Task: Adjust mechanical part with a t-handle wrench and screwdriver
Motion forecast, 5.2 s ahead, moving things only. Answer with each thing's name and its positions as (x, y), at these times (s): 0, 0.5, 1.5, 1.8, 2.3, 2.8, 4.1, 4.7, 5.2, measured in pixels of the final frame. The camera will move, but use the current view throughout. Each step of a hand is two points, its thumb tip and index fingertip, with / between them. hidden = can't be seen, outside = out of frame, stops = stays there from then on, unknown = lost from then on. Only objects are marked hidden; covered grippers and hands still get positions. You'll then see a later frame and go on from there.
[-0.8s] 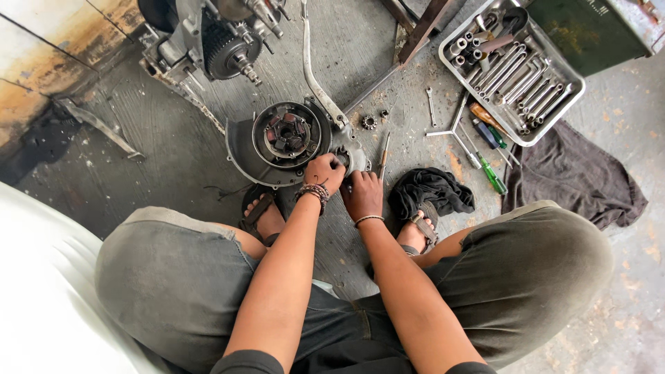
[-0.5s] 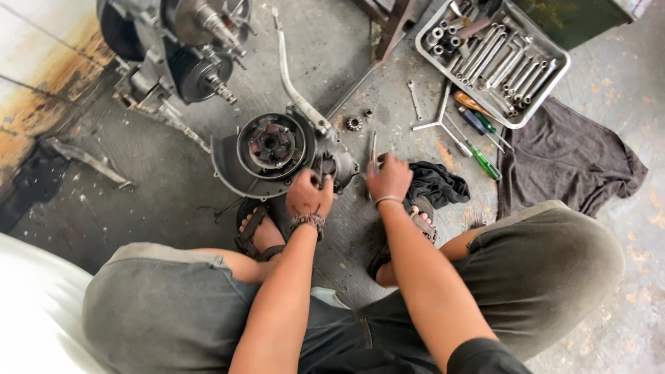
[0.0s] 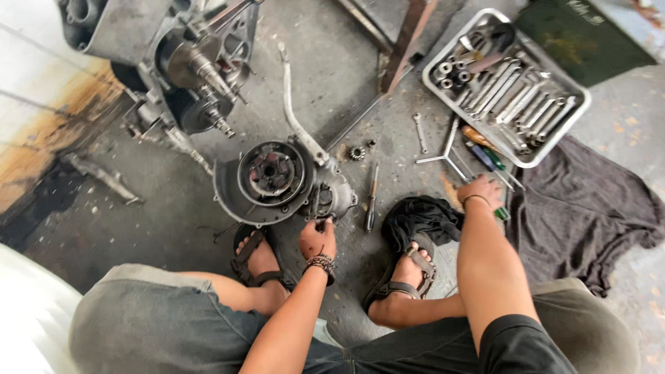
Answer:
green-handled screwdriver: (494, 201) (477, 190) (367, 209) (347, 220) (295, 223) (250, 210) (295, 250) (300, 255) (293, 270)
left hand: (326, 220)/(327, 226) (332, 221)/(329, 224) (336, 224)/(330, 225) (332, 213)/(317, 215) (286, 203)/(283, 189) (246, 175)/(220, 184) (295, 278)/(271, 281) (307, 287)/(279, 289) (313, 289)/(282, 288)
right hand: (465, 188)/(479, 178) (478, 203)/(485, 203) (372, 196)/(379, 192) (361, 197)/(358, 195) (371, 181)/(366, 185) (407, 189)/(409, 190) (325, 227)/(322, 228) (324, 236)/(328, 231) (302, 262)/(307, 238)

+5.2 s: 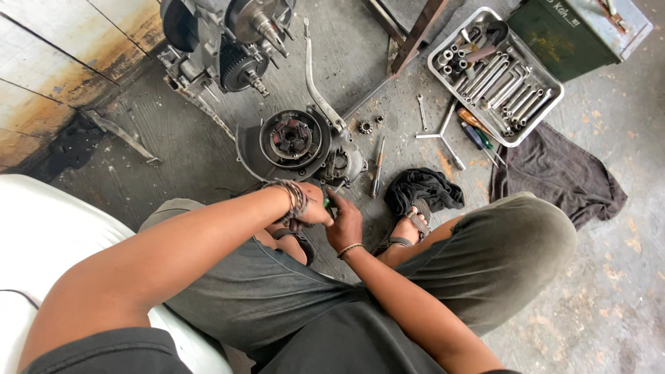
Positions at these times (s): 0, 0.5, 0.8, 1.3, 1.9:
left hand: (335, 231)/(309, 228) (325, 212)/(305, 212) (327, 217)/(311, 206) (346, 203)/(328, 193) (292, 146)/(272, 153)
right hand: (324, 209)/(328, 189) (328, 206)/(325, 186) (324, 207)/(328, 186) (338, 195)/(314, 202) (330, 219)/(317, 221)

